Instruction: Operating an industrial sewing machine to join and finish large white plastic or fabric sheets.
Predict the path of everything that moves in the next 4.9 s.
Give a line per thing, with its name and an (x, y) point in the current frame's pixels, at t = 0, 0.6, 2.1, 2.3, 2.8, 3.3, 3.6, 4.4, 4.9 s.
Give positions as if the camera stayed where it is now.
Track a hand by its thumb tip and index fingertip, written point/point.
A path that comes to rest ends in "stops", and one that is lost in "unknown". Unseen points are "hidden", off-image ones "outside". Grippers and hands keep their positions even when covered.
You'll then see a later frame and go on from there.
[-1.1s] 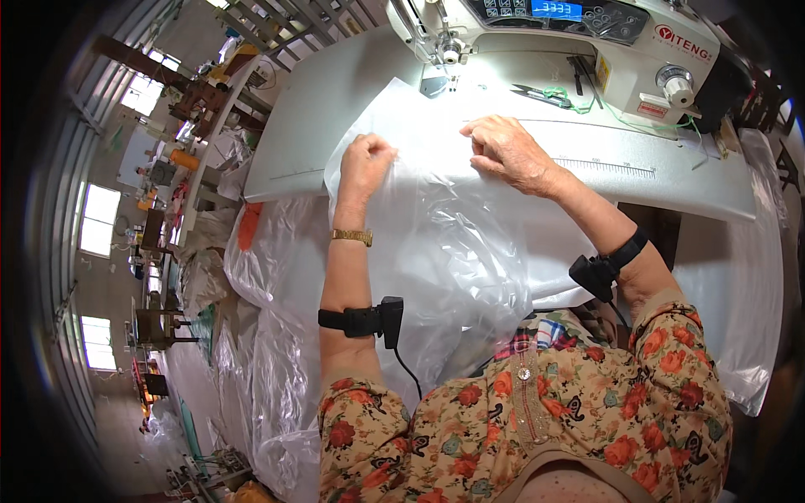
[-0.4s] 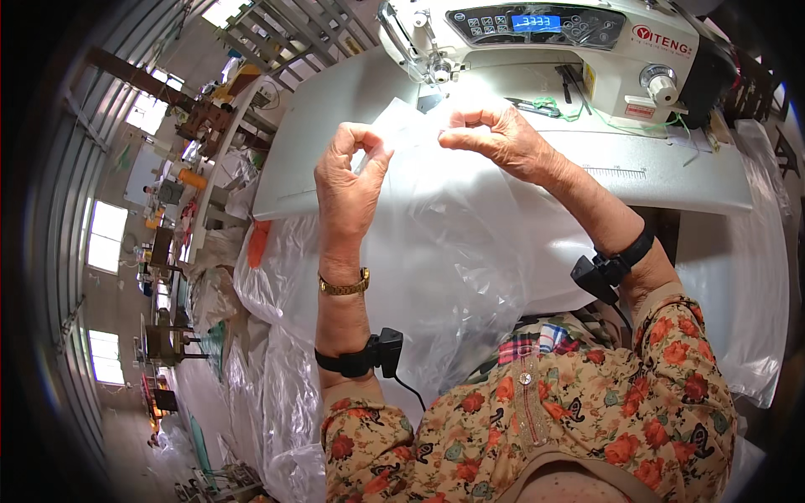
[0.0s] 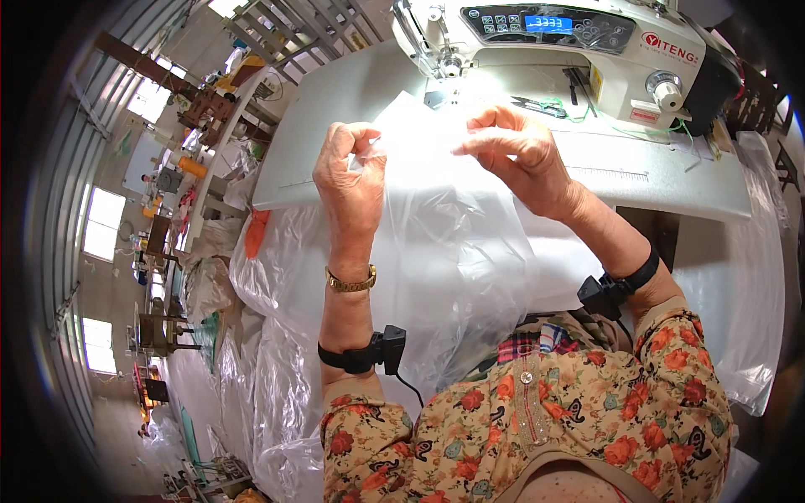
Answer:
translucent plastic sheet: (440, 245) (437, 261) (425, 272) (416, 261) (406, 243) (394, 242) (390, 247) (403, 255) (414, 259)
left hand: (380, 148)/(373, 136) (367, 140)/(376, 146) (312, 102)/(365, 108) (300, 90)/(369, 95) (342, 111)/(337, 93) (300, 85)/(295, 71) (253, 107)/(266, 80) (334, 117)/(334, 111) (348, 123)/(377, 145)
right hand: (475, 161)/(455, 150) (451, 222)/(424, 206) (373, 99)/(378, 105) (385, 101)/(389, 101) (405, 77)/(401, 96) (385, 127)/(393, 136) (399, 115)/(387, 119) (446, 148)/(421, 130) (461, 164)/(437, 143)

